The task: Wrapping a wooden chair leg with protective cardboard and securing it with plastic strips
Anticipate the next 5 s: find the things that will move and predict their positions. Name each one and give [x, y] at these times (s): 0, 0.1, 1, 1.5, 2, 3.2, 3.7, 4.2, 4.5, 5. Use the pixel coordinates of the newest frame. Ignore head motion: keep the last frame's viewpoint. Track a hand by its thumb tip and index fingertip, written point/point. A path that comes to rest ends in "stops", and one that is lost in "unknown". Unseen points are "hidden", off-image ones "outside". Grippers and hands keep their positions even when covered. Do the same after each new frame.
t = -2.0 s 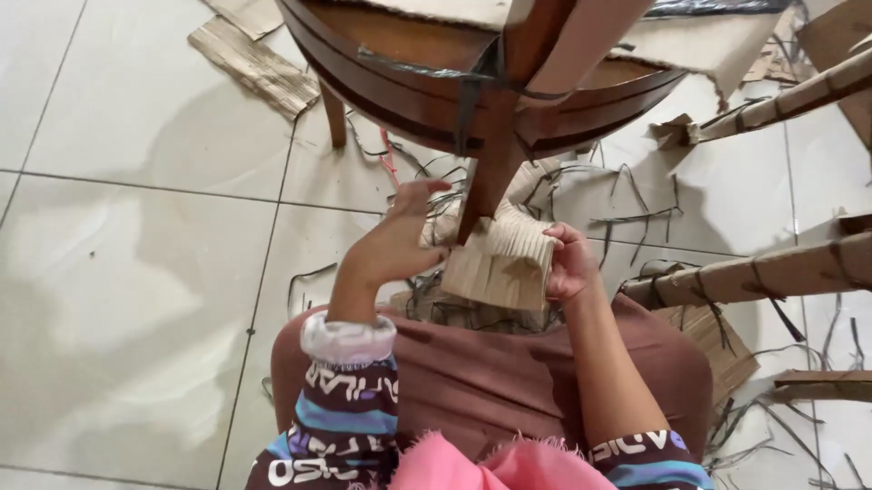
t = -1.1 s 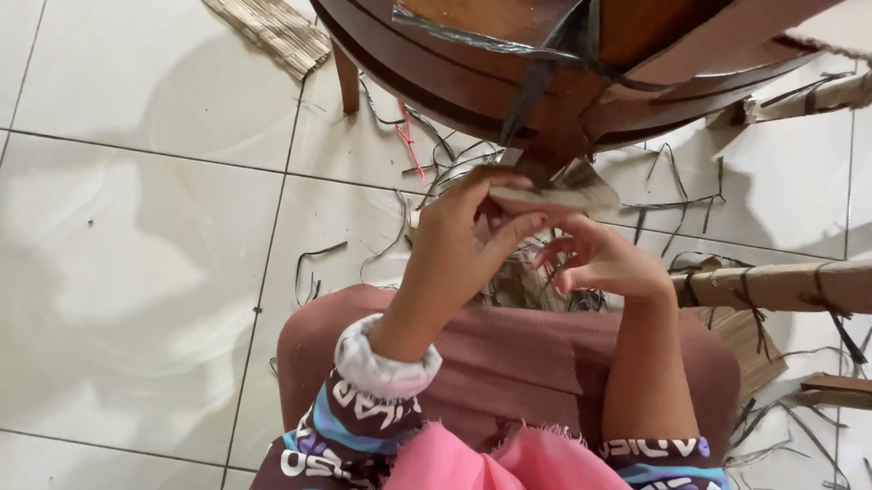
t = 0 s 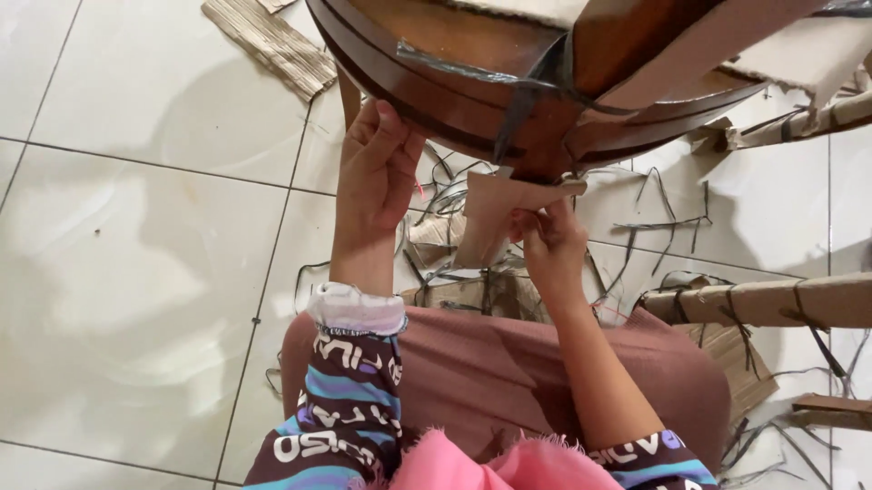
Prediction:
round wooden chair: [531, 82] [522, 85] [472, 113] stops
wide black plastic strip: hidden hidden hidden hidden [505, 265] [549, 247] [545, 254] [531, 213] [555, 168] [442, 195]
left hand: [387, 104]/[398, 100] [380, 107]/[394, 92] [459, 272]/[438, 238] [482, 302]/[476, 296] [507, 350]/[499, 339] [537, 291]/[534, 261] [537, 245]/[542, 244] [438, 237]/[438, 221] [423, 167]/[462, 177] [415, 182]/[429, 198]
right hand: [525, 212]/[525, 208] [521, 207]/[520, 213] [524, 222]/[541, 193] [516, 268]/[518, 262] [507, 273]/[511, 269] [563, 212]/[566, 224] [553, 271]/[552, 276] [609, 206]/[613, 209] [565, 178]/[554, 169] [553, 206]/[561, 196]

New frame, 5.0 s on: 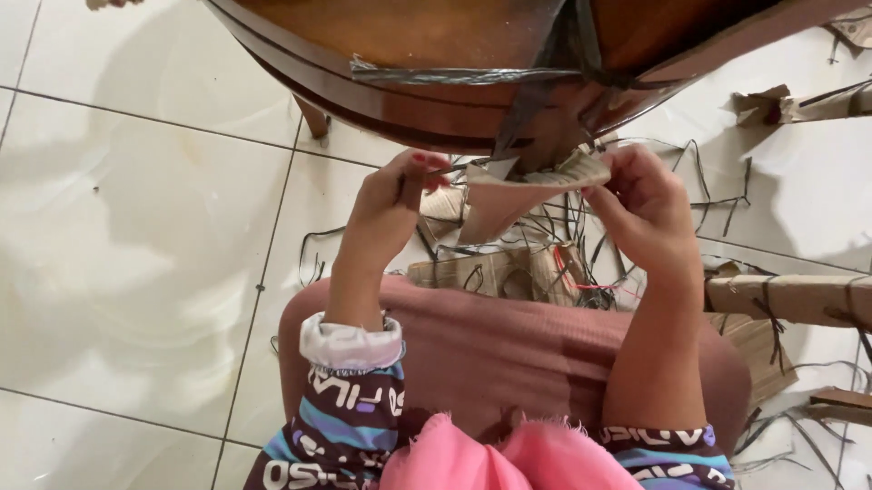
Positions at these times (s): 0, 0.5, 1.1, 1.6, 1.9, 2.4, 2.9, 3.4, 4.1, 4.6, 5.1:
brown corrugated cardboard piece: [515, 195] [505, 192] [523, 174] [522, 176] [532, 174] [541, 171] [539, 172] [540, 169] [538, 172] [540, 173] [507, 204]
wide black plastic strip: [458, 170] [454, 185] [485, 178] [507, 185] [545, 191] [575, 202] [565, 202] [552, 208] [542, 193] stops
left hand: [428, 155]/[443, 172] [453, 190]/[463, 219] [503, 228]/[501, 221] [526, 268]/[524, 258] [511, 211]/[536, 204] [534, 212]/[553, 205] [537, 201]/[550, 200] [542, 198]/[546, 198] [532, 199]/[542, 209] [539, 208]/[544, 216] [497, 196]/[506, 195]
right hand: [581, 187]/[591, 176] [539, 178]/[563, 199] [504, 192]/[514, 183] [507, 250]/[494, 207] [531, 232]/[508, 228] [521, 238]/[546, 217] [590, 199]/[587, 194] [599, 211]/[589, 241] [547, 183]/[553, 192] [559, 191]/[552, 193] [595, 203]/[565, 210]

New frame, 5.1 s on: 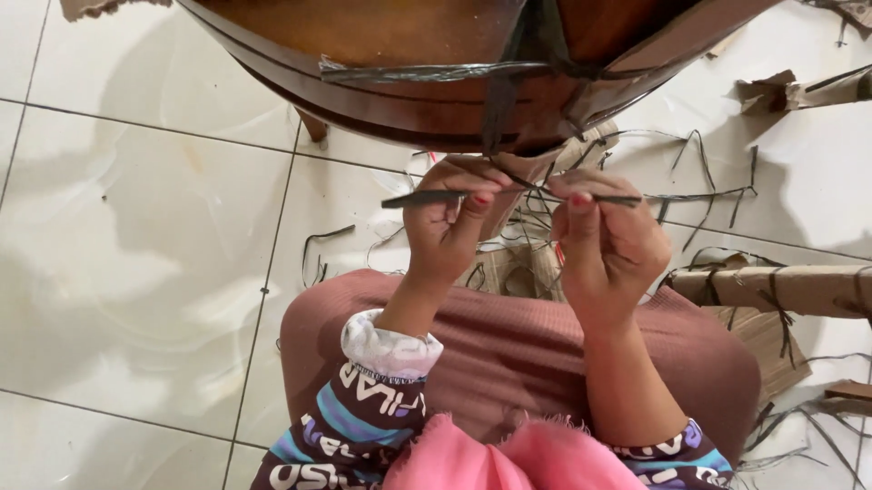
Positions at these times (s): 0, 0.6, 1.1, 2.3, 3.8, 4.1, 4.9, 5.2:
wide black plastic strip: [529, 186] [523, 180] [505, 173] [507, 184] [490, 175] [495, 177] [495, 172] [507, 175]
left hand: [486, 191]/[496, 190] [445, 147]/[448, 155] [446, 147]/[448, 147] [494, 181]/[496, 178] [486, 193]/[465, 168] [483, 195]/[440, 148] [479, 160]/[427, 154] [482, 234]/[464, 234]
right hand: [583, 195]/[554, 203] [568, 198]/[550, 215] [523, 181]/[535, 192] [517, 213]/[516, 208] [515, 181]/[500, 189] [508, 180]/[494, 193] [552, 195]/[538, 197] [632, 219]/[630, 204]

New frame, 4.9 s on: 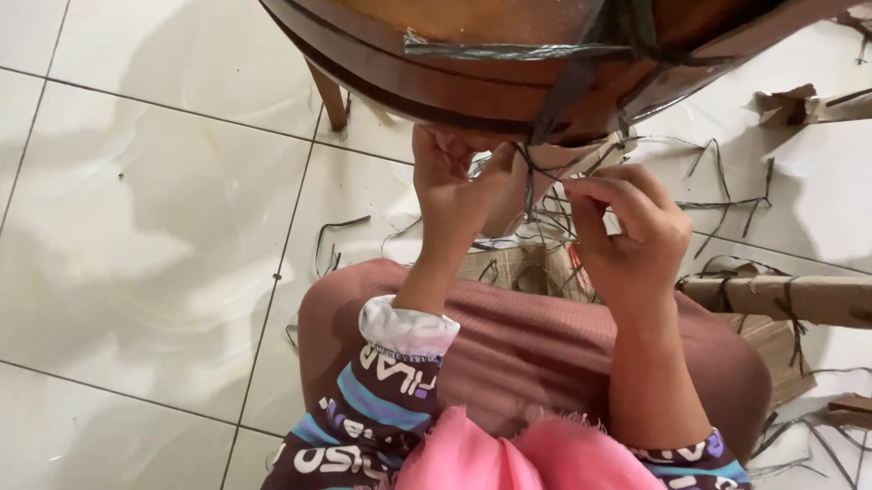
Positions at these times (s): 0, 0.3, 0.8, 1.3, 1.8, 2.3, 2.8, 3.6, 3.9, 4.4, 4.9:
thin black plastic strip: hidden hidden hidden [531, 209] [599, 188] [593, 215] [579, 218] [491, 186] [487, 169] [545, 211] [527, 203]
left hand: [510, 149]/[460, 141] [505, 226]/[486, 225] [546, 311]/[532, 295] [543, 307]/[531, 289] [578, 263]/[567, 244] [592, 221]/[584, 182] [551, 244]/[547, 241] [491, 163]/[498, 133] [485, 169]/[497, 151] [507, 219]/[509, 216] [512, 200]/[525, 204]
right hand: [585, 186]/[572, 186] [655, 217]/[654, 202] [556, 229]/[553, 217] [527, 220]/[531, 187] [614, 180]/[619, 157] [612, 180]/[609, 178] [605, 192]/[607, 195] [577, 147]/[578, 151] [562, 159]/[563, 162] [563, 213]/[559, 211] [529, 225]/[526, 207]

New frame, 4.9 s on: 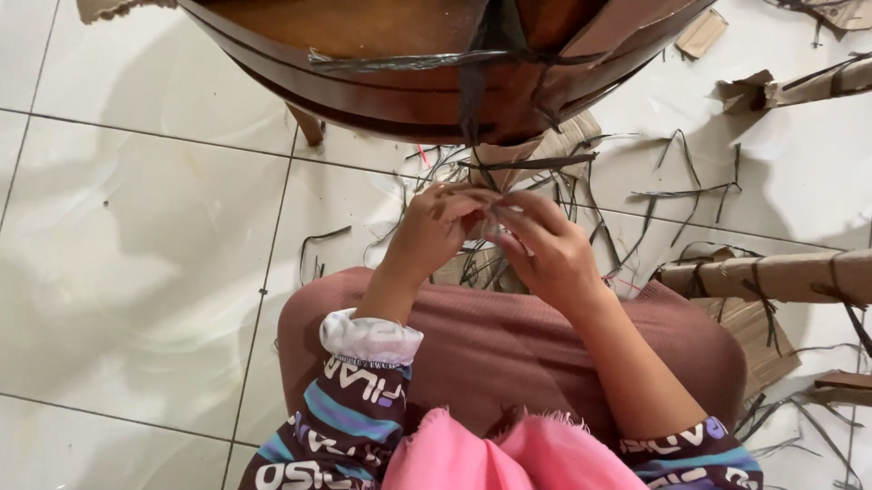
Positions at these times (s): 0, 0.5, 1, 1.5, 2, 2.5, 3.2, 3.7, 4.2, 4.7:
thin black plastic strip: [490, 207] [483, 197] [477, 200] [479, 191] [472, 193] [483, 185] [491, 196] [475, 187] [494, 203] [480, 207]
left hand: [478, 205]/[491, 209] [477, 192]/[478, 181] [469, 197]/[473, 220] [484, 210]/[485, 209] [411, 162]/[423, 171] [390, 140]/[407, 151] [470, 199]/[472, 194] [442, 163]/[452, 175] [465, 186]/[478, 193] [470, 207]/[482, 201]
right hand: [492, 228]/[487, 211] [497, 208]/[487, 208] [492, 210]/[484, 216] [490, 209]/[481, 213] [472, 221]/[478, 225] [512, 212]/[512, 220] [513, 221]/[511, 231] [487, 239]/[483, 244] [502, 233]/[498, 241] [482, 224]/[484, 224]

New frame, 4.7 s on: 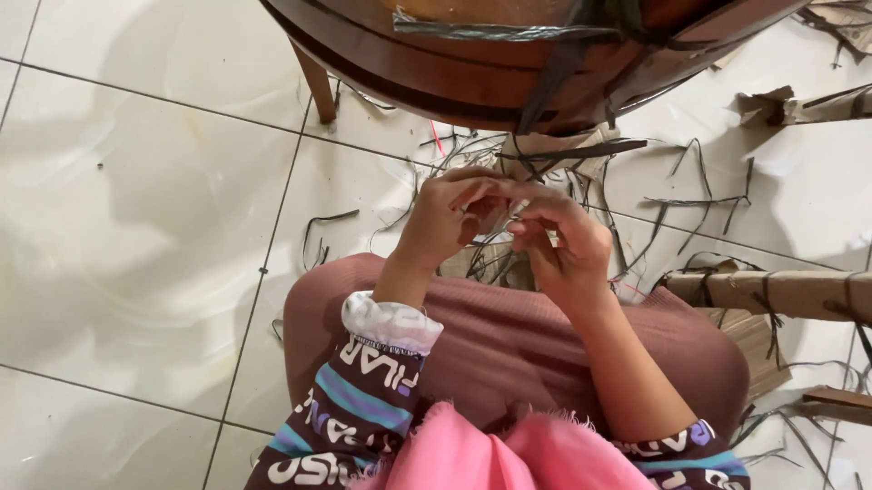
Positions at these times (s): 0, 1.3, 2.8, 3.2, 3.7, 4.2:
thin black plastic strip: [507, 199] [496, 173] [509, 183] stops
thin black plastic strip: hidden hidden hidden [501, 234] [528, 238] [580, 203]
left hand: [499, 197]/[513, 193] [498, 202]/[483, 153] [453, 262]/[476, 275] [458, 268]/[468, 277] [468, 259]/[479, 253] [474, 242]/[478, 241]
right hand: [515, 215]/[518, 216] [530, 190]/[512, 189] [560, 238]/[556, 234] [509, 236]/[524, 240] [564, 196]/[565, 207] [585, 181]/[585, 176]

